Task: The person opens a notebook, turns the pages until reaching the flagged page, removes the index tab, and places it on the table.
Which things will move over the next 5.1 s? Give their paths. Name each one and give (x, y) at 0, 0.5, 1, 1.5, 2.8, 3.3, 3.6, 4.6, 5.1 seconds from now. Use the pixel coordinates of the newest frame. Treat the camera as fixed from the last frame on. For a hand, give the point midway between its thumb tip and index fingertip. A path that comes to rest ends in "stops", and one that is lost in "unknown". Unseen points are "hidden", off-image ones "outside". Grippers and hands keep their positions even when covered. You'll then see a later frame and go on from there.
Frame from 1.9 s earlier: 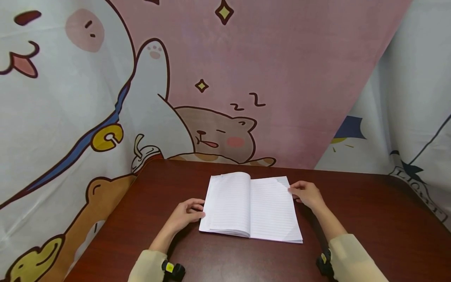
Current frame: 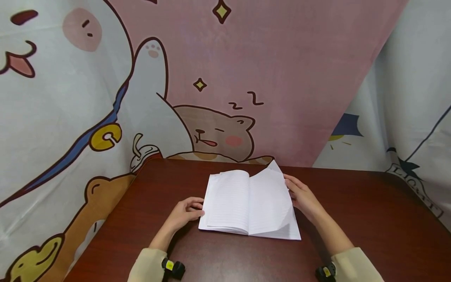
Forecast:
right hand: (289, 178) (283, 179) (274, 184) (273, 189) (251, 200) (249, 202) (250, 201) (263, 189) (274, 181)

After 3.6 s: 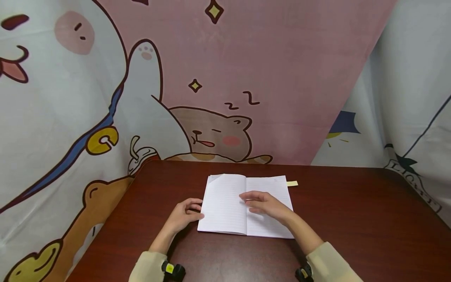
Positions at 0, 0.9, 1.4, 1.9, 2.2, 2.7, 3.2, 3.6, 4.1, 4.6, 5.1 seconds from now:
right hand: (248, 201) (261, 188) (272, 180) (281, 177) (284, 176) (289, 177) (290, 179) (290, 178) (289, 182) (283, 173) (271, 180)

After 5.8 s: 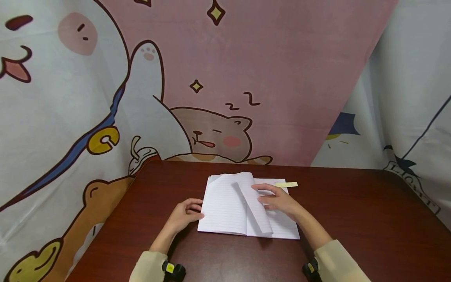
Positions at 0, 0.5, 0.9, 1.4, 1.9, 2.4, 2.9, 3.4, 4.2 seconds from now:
right hand: (260, 194) (253, 198) (249, 200) (247, 201) (246, 202) (248, 199) (256, 190) (266, 180) (286, 171)

